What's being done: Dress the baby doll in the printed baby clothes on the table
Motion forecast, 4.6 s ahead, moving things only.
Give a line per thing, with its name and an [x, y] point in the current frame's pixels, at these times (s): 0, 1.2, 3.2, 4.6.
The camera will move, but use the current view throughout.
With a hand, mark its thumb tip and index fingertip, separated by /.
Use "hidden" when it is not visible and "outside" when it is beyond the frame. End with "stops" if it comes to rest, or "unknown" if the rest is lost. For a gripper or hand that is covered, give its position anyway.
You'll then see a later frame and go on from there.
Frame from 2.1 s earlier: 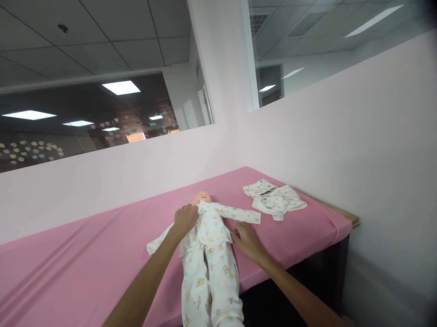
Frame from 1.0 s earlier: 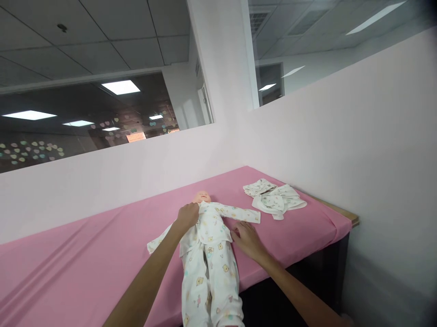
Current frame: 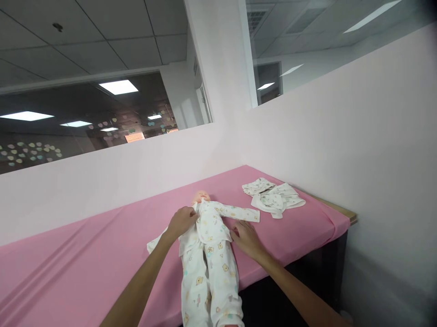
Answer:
baby shirt with yellow print: [207, 224] [208, 224] [233, 219] [178, 253]
left hand: [198, 216]/[194, 221] [192, 223]/[196, 226] unknown
right hand: [234, 231]/[235, 234] [234, 231]/[234, 234] [250, 207]/[252, 210] [167, 239]/[170, 238]

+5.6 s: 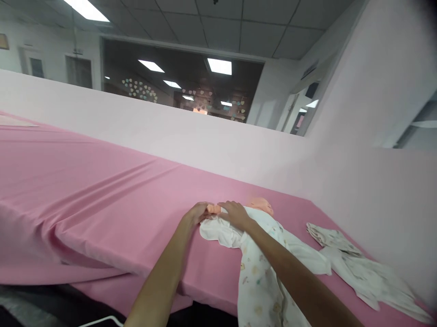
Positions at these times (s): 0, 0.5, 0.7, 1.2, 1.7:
baby shirt with yellow print: [224, 233] [298, 250] [299, 250] [304, 247] [302, 251]
left hand: [214, 207]/[216, 209] [227, 197]/[229, 197] [275, 210]/[277, 211] [291, 234]/[287, 229] [302, 244]/[298, 236]
right hand: [219, 214]/[217, 206] [321, 242]/[319, 246] [326, 257]/[331, 266] [364, 248]/[362, 255] [311, 238]/[316, 239]

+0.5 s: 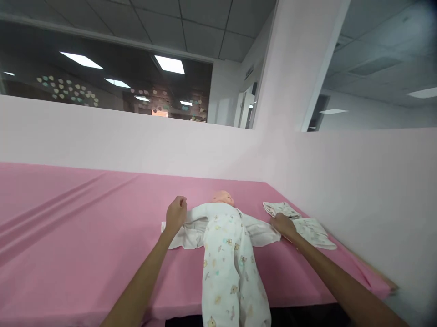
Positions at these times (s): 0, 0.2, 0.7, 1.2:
left hand: [185, 202]/[188, 202] [230, 202]/[232, 203] [248, 219]/[246, 216] [258, 225]/[255, 219]
right hand: [271, 218]/[270, 222] [277, 229]/[280, 235] [299, 213]/[298, 219] [264, 218]/[267, 217]

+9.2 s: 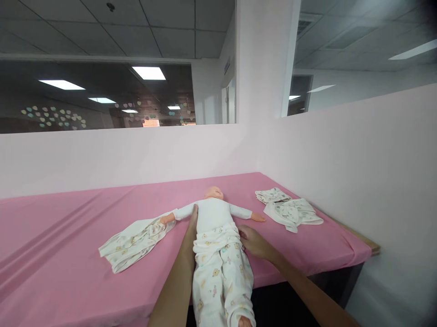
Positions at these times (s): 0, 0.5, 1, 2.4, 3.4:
baby pants with yellow print: [221, 271] [221, 278] [221, 278] [224, 289] [225, 289]
right hand: [238, 235]/[238, 239] [249, 261]/[249, 266] [248, 278]/[239, 244] [251, 318]/[241, 253] outside/[240, 254]

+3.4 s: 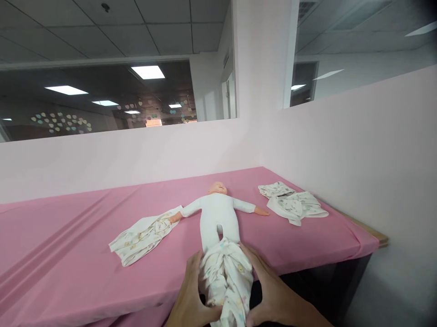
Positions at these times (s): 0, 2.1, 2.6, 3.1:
baby pants with yellow print: [226, 280] [232, 299] [234, 306] [228, 256]
right hand: outside/[240, 246] [241, 315]/[241, 296] outside/[247, 288] [251, 223]/[239, 211]

